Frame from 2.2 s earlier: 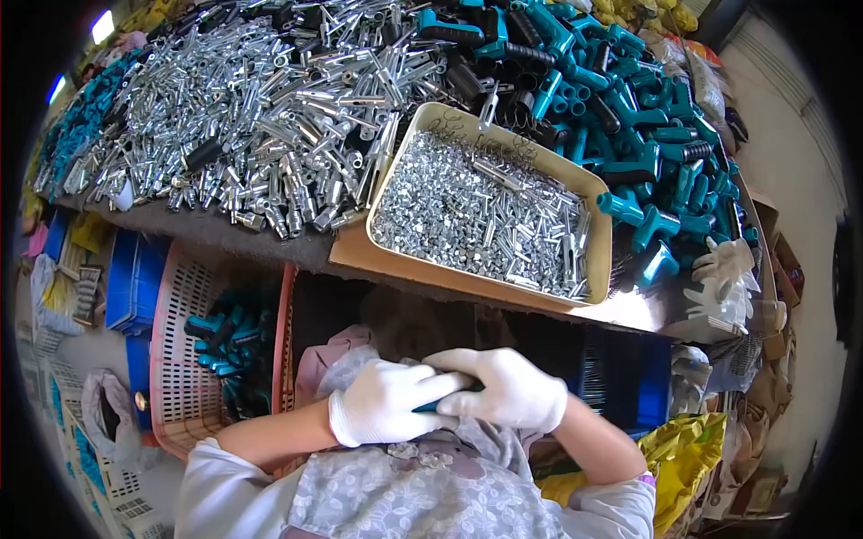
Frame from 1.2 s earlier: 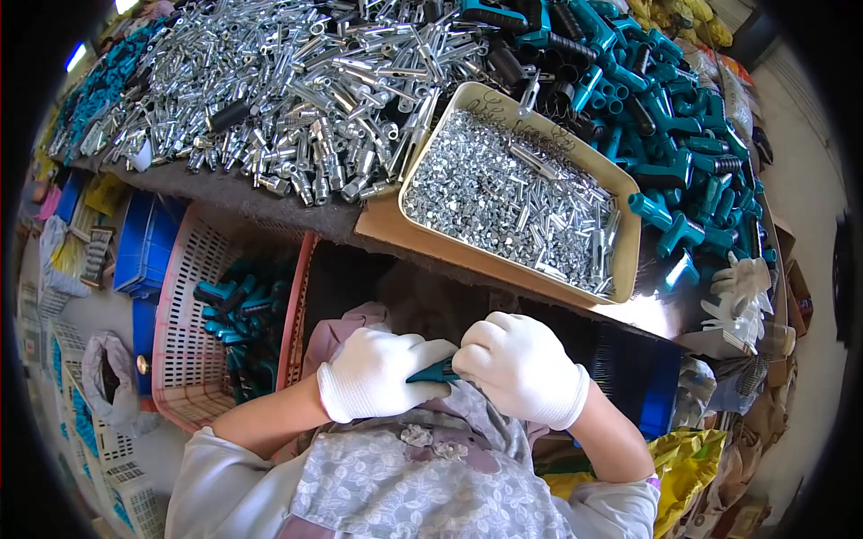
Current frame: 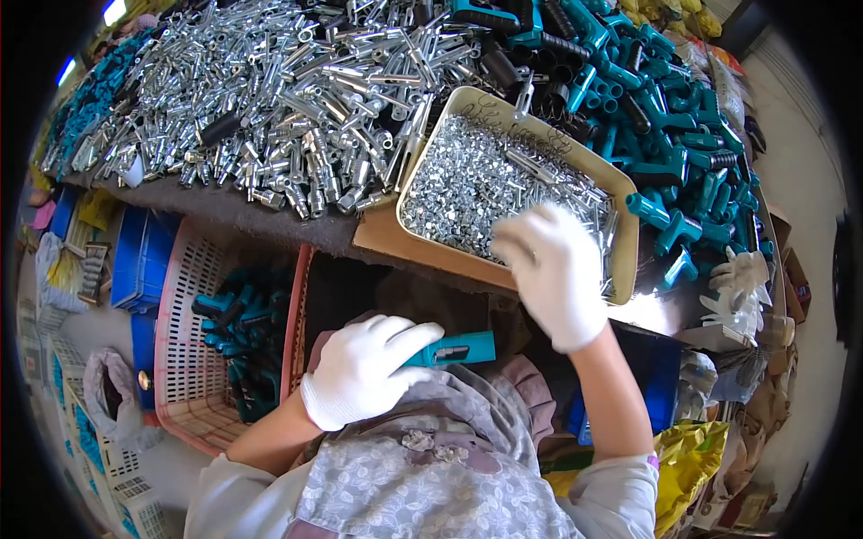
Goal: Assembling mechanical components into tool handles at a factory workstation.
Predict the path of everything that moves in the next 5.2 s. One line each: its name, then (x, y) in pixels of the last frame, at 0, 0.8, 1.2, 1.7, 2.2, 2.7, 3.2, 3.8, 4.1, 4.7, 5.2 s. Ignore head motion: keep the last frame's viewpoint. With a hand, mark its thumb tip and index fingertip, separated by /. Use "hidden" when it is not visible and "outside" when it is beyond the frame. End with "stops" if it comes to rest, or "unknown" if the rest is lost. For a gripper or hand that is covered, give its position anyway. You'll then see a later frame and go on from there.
teal barrel tube with metal core: (445, 352) (431, 364) (421, 366) (432, 340) (417, 308) (381, 284) (271, 275) (274, 301) (425, 349) (479, 395) (500, 394)
black grip sleeve: (220, 128) (220, 128) (220, 128) (220, 128) (220, 128) (220, 128) (220, 128) (285, 185) (479, 284) (518, 365) (528, 369)
left hand: (424, 378)/(433, 335) (422, 373)/(446, 306) (431, 385)/(436, 312) (428, 371)/(421, 327) (403, 336)/(413, 304) (370, 323)/(372, 281) (255, 305)/(277, 270) (252, 302)/(285, 299) (404, 352)/(429, 349) (480, 384)/(492, 377) (516, 380)/(503, 383)
right hand: (488, 254)/(492, 247) (441, 359)/(446, 341) (448, 381)/(439, 345) (482, 213)/(487, 210) (513, 212)/(508, 204) (387, 310)/(397, 299) (263, 284)/(267, 251) (269, 180)/(286, 150) (506, 290)/(490, 231) (549, 367)/(541, 351) (563, 373)/(542, 344)

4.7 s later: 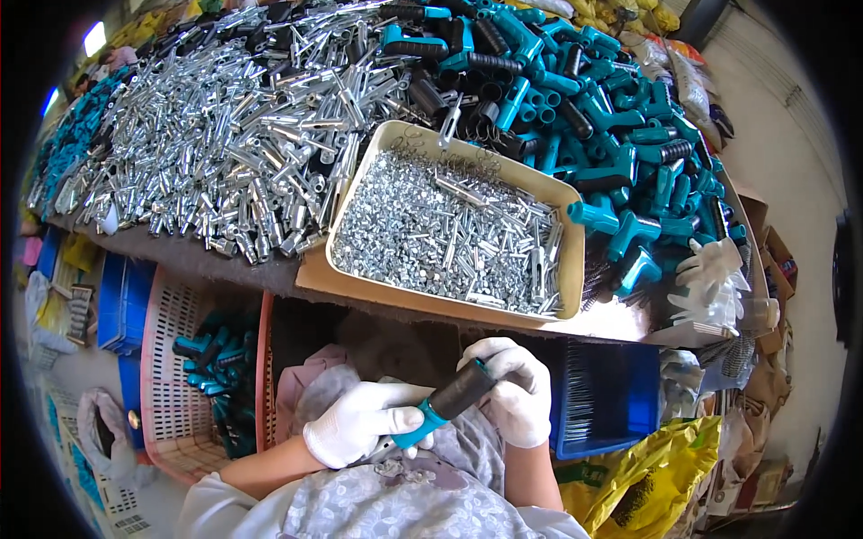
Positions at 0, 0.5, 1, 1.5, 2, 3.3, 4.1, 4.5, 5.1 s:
teal barrel tube with metal core: (423, 420) (439, 419) (420, 407) (430, 399) (432, 392) (368, 389) (349, 428) (342, 378) (331, 392)
black grip sleeve: (460, 389) (466, 394) (443, 390) (451, 383) (454, 389) (386, 386) (376, 425) (362, 373) (353, 389)
teal pistol-grip handle: (593, 217) (593, 217) (593, 217) (593, 217) (593, 217) (503, 381) (437, 421) (464, 376) (449, 379)
left hand: (421, 410)/(442, 402) (445, 406)/(452, 408) (434, 403)/(428, 404) (439, 396)/(432, 396) (450, 421)/(447, 367) (389, 418)/(384, 358) (361, 439)/(380, 423) (355, 403)/(354, 359) (347, 406)/(345, 373)
right hand: (491, 390)/(484, 374) (502, 396)/(481, 367) (594, 305)/(590, 296) (600, 293)/(605, 283) (485, 373)/(485, 371) (492, 393)/(487, 355) (442, 434)/(412, 422) (514, 376)/(467, 317) (427, 425)/(418, 354)

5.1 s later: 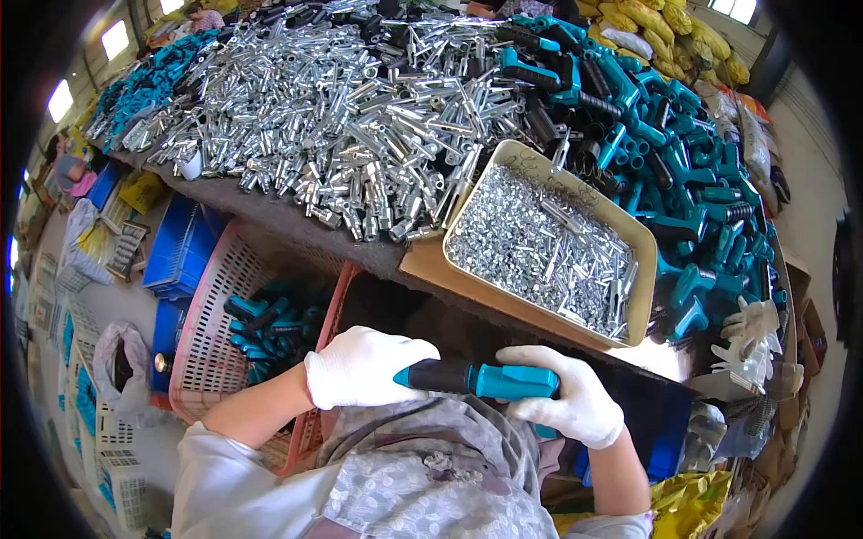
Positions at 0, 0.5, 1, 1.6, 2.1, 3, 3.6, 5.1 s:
teal barrel tube with metal core: (415, 376) (408, 408) (404, 354) (418, 368) (399, 398) (414, 362) (412, 388) (469, 349)
black grip sleeve: (440, 376) (427, 414) (437, 357) (435, 367) (419, 403) (436, 361) (429, 387) (483, 395)
teal pistol-grip handle: (523, 384) (546, 373) (523, 392) (506, 392) (483, 418) (525, 367) (490, 386) (488, 432)
left hand: (424, 393)/(431, 361) (397, 449)/(407, 420) (410, 338)/(419, 330) (428, 382)/(428, 357) (397, 433)/(410, 402) (405, 371)/(409, 355) (416, 397)/(422, 377) (332, 221)/(316, 179)
right hand: (506, 419)/(506, 354) (507, 432)/(472, 426) (577, 338)/(514, 329) (514, 380)/(482, 351) (464, 431)/(463, 390) (572, 384)/(552, 320) (513, 409)/(512, 379) (476, 382)/(456, 359)

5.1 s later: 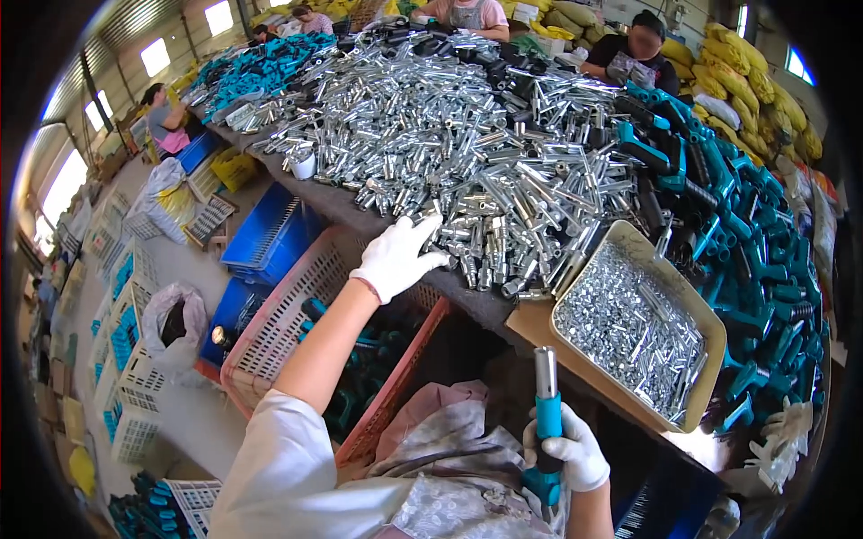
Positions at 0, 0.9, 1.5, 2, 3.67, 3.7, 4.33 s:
teal barrel tube with metal core: (547, 408) (528, 435) (538, 456) (544, 454) hidden hidden hidden
teal pistol-grip handle: (543, 485) (586, 460) (596, 470) (603, 479) (489, 452) (490, 452) (514, 434)
silver metal nozzle fitting: (431, 218) (484, 382) (518, 429) (509, 415) hidden hidden hidden
left hand: (443, 261)/(434, 217) (494, 400)/(503, 382) (499, 435)/(528, 428) (507, 424)/(523, 404) (494, 457)/(508, 433) (497, 456)/(508, 432) (518, 444)/(518, 421)
right hand: (549, 439)/(532, 414) (512, 448)/(529, 403) (522, 463)/(522, 442) (522, 456)/(533, 433) (516, 401)/(514, 396) stops

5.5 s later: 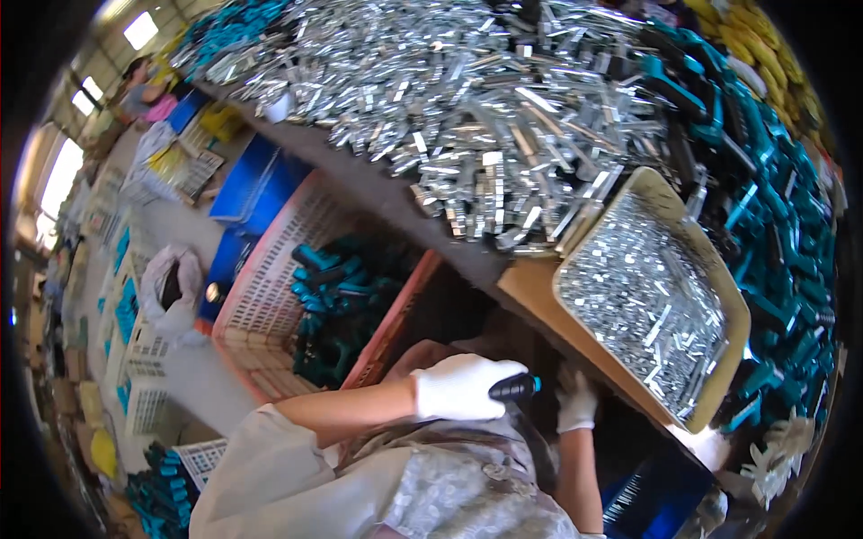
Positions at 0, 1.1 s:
left hand: (500, 411)/(525, 377) (328, 389)/(327, 385)
right hand: (574, 366)/(571, 358) (527, 387)/(517, 381)

